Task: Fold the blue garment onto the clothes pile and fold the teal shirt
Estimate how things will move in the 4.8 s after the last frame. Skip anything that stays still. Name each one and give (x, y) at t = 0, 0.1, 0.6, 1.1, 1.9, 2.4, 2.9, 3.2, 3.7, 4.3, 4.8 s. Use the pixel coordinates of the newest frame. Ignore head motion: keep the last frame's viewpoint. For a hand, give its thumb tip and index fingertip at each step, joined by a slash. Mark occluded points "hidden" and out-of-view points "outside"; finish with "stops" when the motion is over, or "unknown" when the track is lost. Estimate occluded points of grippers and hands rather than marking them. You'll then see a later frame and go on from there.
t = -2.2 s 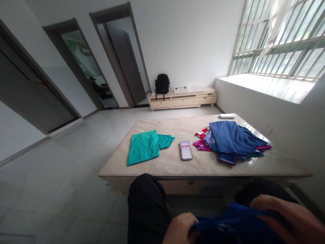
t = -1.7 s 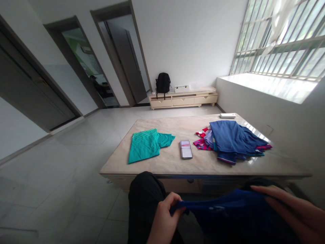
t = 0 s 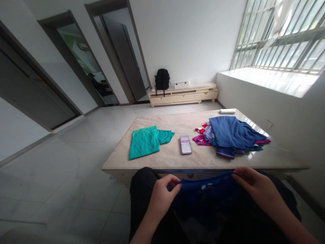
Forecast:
blue jersey with white lettering: (207, 195) (207, 193) (208, 199) (207, 199) (208, 198) (206, 190) (214, 194) (216, 198) (215, 195) (215, 196) (218, 209)
left hand: (179, 183)/(179, 183) (183, 180)/(182, 179) (207, 182)/(205, 180) (207, 183)/(209, 182) (201, 176)/(203, 176) (188, 166)/(193, 164) (200, 178)/(198, 167) (206, 190)/(203, 189) (194, 181)/(198, 182) (196, 188)/(199, 180) (203, 202)/(204, 200)
right hand: (232, 176)/(233, 175) (232, 174)/(234, 175) (211, 182)/(214, 185) (209, 183)/(209, 185) (210, 187)/(208, 184) (217, 176)/(212, 173) (221, 186)/(218, 180) (222, 187)/(219, 181) (226, 188)/(218, 184) (226, 188)/(221, 183) (219, 197)/(217, 190)

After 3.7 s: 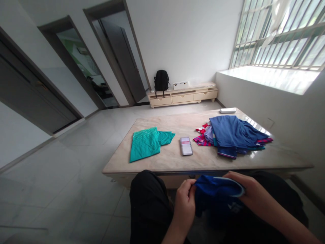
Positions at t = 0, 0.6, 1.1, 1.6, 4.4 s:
blue jersey with white lettering: (217, 198) (218, 199) (221, 212) (231, 209) (240, 160)
left hand: (195, 184)/(199, 184) (198, 191)/(200, 183) (206, 206)/(206, 203) (210, 217)/(211, 214) (216, 174)/(215, 173)
right hand: (228, 190)/(220, 186) (228, 190)/(223, 185) (222, 200)/(220, 192) (235, 186)/(237, 181) (293, 189)/(293, 182)

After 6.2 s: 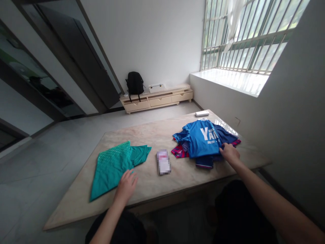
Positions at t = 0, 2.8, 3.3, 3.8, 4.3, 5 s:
teal patterned shirt: (115, 167) (178, 217) (175, 213) (175, 220) (178, 231) (172, 240)
left hand: (137, 178)/(139, 176) (158, 200)/(162, 202) (153, 201)/(157, 203) (154, 210)/(152, 211) (163, 225)/(164, 218) (156, 217)/(159, 210)
right hand: (220, 148)/(223, 146) (181, 211)/(181, 215) (187, 216)/(187, 214) (194, 208)/(196, 208) (188, 214)/(189, 205) (182, 228)/(180, 221)

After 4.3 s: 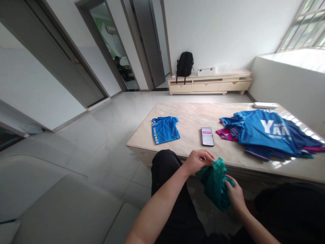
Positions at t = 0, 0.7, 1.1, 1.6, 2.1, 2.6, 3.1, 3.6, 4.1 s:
teal patterned shirt: (216, 183) (210, 185) (209, 187) (217, 183) (229, 183) (238, 193) (234, 187) (240, 189) (235, 189)
left hand: (217, 164)/(215, 163) (212, 157)/(210, 156) (217, 164)/(215, 163) (221, 162)/(219, 162) (229, 170)/(234, 170) (229, 177)/(224, 179) (217, 169)/(214, 165) (220, 174)/(217, 169) (220, 172)/(216, 168)
right hand: (225, 180)/(224, 176) (214, 186)/(212, 182) (211, 185)/(209, 175) (221, 171)/(218, 166) (240, 178)/(227, 172) (258, 171)/(254, 158) (274, 168)/(271, 159) (281, 174)/(275, 161) (273, 171)/(255, 163)

